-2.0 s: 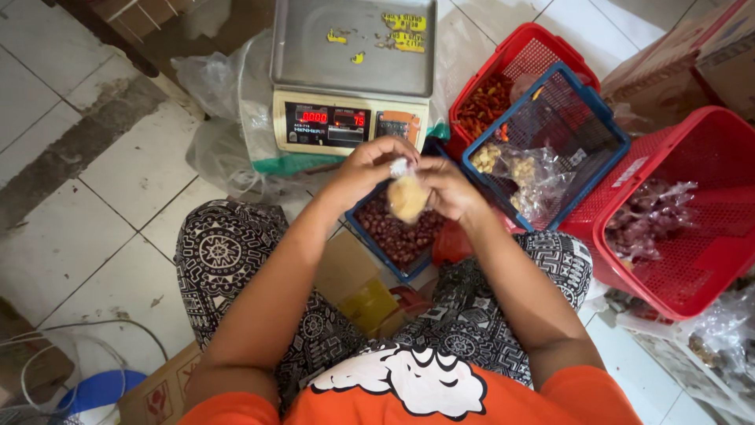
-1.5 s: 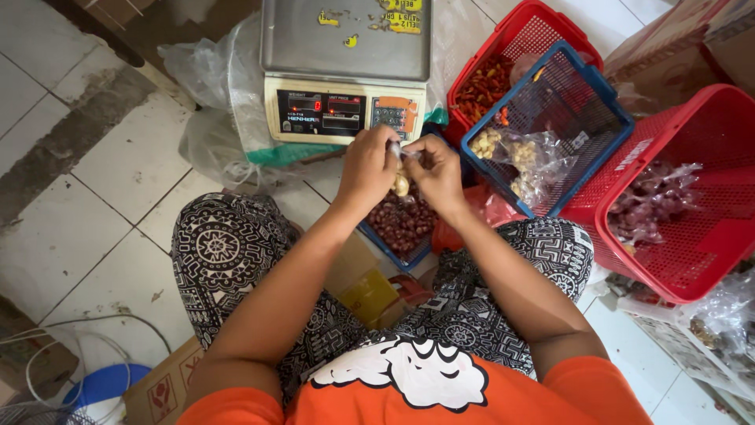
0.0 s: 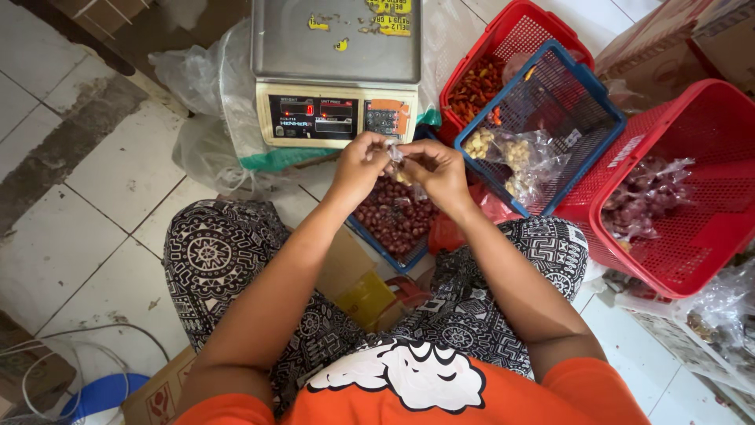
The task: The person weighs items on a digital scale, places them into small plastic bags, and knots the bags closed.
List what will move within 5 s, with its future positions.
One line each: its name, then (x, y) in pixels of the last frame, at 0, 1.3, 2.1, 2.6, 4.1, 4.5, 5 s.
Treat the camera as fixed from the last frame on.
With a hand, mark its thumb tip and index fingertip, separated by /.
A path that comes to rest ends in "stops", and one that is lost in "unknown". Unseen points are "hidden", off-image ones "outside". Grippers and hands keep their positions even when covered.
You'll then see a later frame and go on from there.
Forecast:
small clear bag of pale nuts: (401, 172) (396, 175) (404, 175) (405, 174) (390, 160) (380, 178) (407, 139)
left hand: (390, 151)/(390, 146) (390, 151)/(389, 145) (396, 153)/(399, 147) (395, 158)/(394, 152) (395, 149)/(392, 143) (411, 168)/(415, 152) (413, 166)/(417, 145)
right hand: (404, 162)/(400, 150) (398, 149)/(403, 144) (406, 152)/(411, 147) (410, 158)/(404, 150) (400, 152)/(398, 144) (417, 147)/(411, 140) (484, 112)/(477, 110)

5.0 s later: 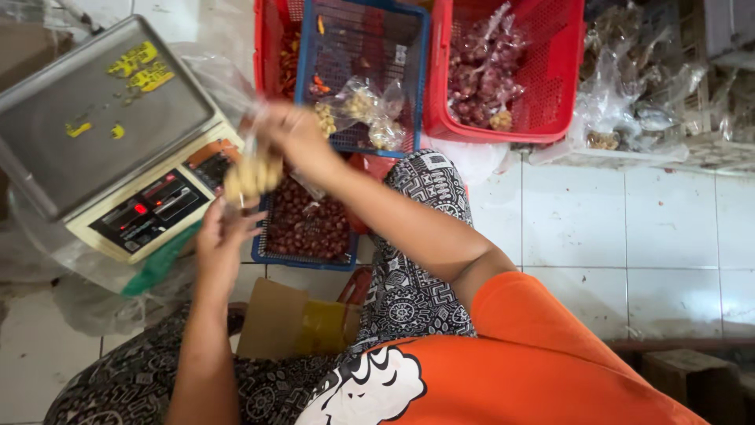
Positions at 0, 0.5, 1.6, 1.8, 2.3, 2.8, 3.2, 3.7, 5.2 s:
small clear bag of pale nuts: (251, 175) (493, 108) stops
small clear bag of pale nuts: (323, 119) (323, 119) (173, 107) (104, 109) (101, 120) (105, 126) (159, 167) (237, 197) (193, 176)
left hand: (240, 214)/(233, 191) (237, 216)/(241, 202) (243, 217)/(244, 207) (245, 215)/(241, 207) (256, 216)/(252, 211) (253, 218)/(251, 214) (234, 205)/(164, 191) (247, 209)/(252, 204) (175, 190)/(171, 181)
right hand: (258, 128)/(251, 130) (380, 19)/(383, 7) (160, 34)/(166, 39) (171, 76)/(171, 73) (235, 131)/(225, 99) (173, 131)/(158, 116) (190, 179)/(184, 176) (209, 133)/(205, 134) (222, 211)/(214, 214)

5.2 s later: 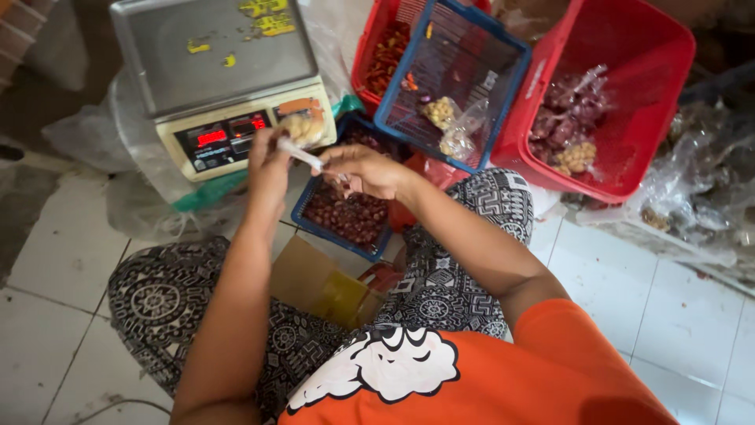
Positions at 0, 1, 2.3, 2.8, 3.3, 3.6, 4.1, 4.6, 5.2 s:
small clear bag of pale nuts: (301, 130) (310, 167) (331, 179) (331, 176) (336, 177) (338, 177) (342, 177) (341, 175) (324, 174)
left hand: (290, 137)/(288, 128) (302, 153)/(297, 149) (317, 155)/(316, 153) (317, 162)/(316, 151) (322, 163)/(321, 149) (323, 164)/(321, 150) (326, 160)/(324, 149) (321, 163)/(327, 144) (313, 147)/(312, 148)
right hand: (326, 170)/(317, 169) (311, 176)/(309, 154) (327, 156)/(321, 151) (328, 158)/(322, 136) (328, 155)/(325, 142) (329, 155)/(331, 146) (335, 151)/(336, 145) (336, 148)/(338, 143) (329, 166)/(325, 154)

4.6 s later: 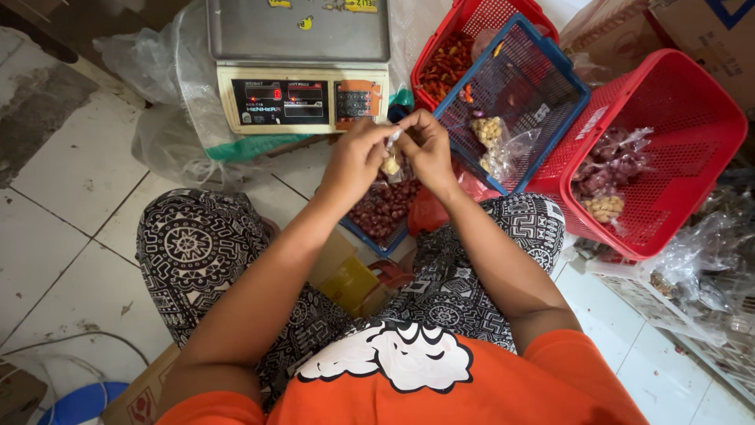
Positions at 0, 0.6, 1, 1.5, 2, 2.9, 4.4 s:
small clear bag of pale nuts: (390, 162) (375, 156) (380, 120) (381, 157) (389, 159) (675, 119) hidden
small clear bag of pale nuts: (493, 163) (493, 163) (493, 163) (493, 163) (493, 163) (493, 163) (336, 31)
left hand: (382, 145)/(395, 127) (375, 127)/(373, 128) (382, 143)/(382, 137) (398, 157)/(391, 151) (401, 170)/(399, 143) (391, 165)/(395, 141) (377, 151)/(369, 124)
right hand: (395, 134)/(399, 129) (389, 149)/(389, 136) (388, 145)/(391, 129) (381, 156)/(384, 140) (402, 149)/(400, 143) (622, 80)/(632, 75) outside

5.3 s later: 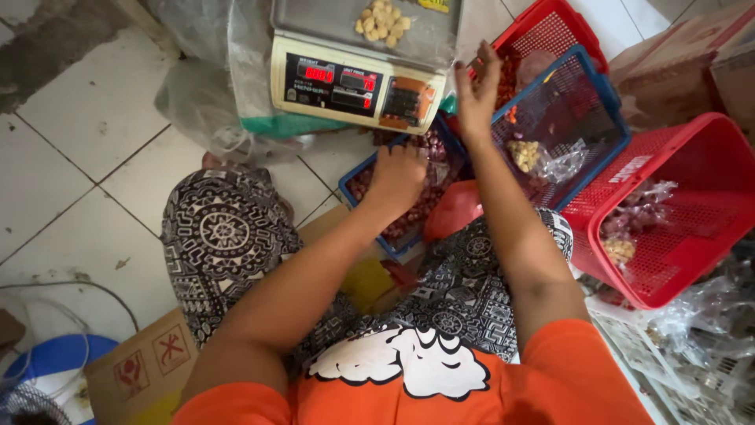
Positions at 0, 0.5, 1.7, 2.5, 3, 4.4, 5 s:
small clear bag of pale nuts: (382, 24) (382, 24) (394, 218) (400, 191) (423, 133) (414, 183) (424, 175)
left hand: (417, 176)/(417, 166) (418, 177)/(415, 164) (437, 209)/(425, 217) (439, 175)/(436, 167) (420, 124)/(421, 119) (437, 153)/(431, 150) (455, 165)/(448, 159)
right hand: (459, 70)/(486, 46) (442, 74)/(461, 53) (429, 231)/(435, 188) (494, 147)/(486, 154) (447, 165)/(441, 157) (440, 172)/(445, 162) (446, 163)/(449, 156)

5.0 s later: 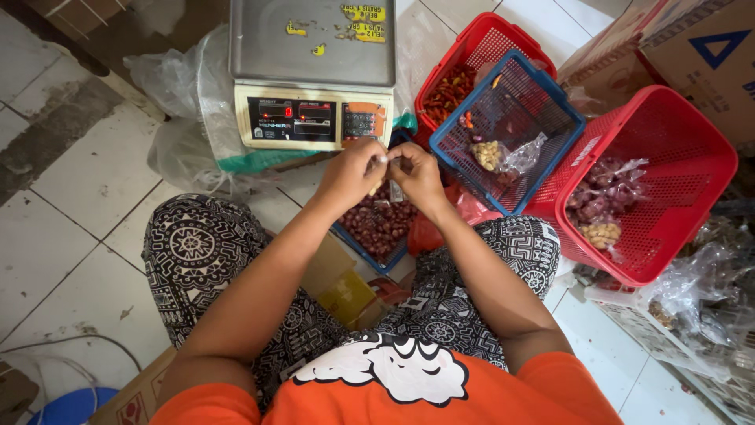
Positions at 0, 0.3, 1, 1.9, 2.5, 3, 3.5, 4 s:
small clear bag of pale nuts: (376, 182) (377, 184) (387, 182) (380, 180) (391, 143) (387, 178) (370, 206) (397, 197)
left hand: (386, 163)/(380, 159) (378, 151)/(373, 151) (382, 161)/(384, 152) (376, 154)/(385, 141) (385, 157)/(388, 153) (393, 155)/(393, 153) (374, 150)/(385, 156) (368, 135)/(380, 141)
right hand: (387, 165)/(388, 158) (386, 164)/(388, 159) (390, 158)/(392, 150) (388, 154)/(390, 148) (390, 161)/(397, 149) (387, 161)/(384, 148) (364, 177)/(358, 180) (400, 173)/(386, 173)

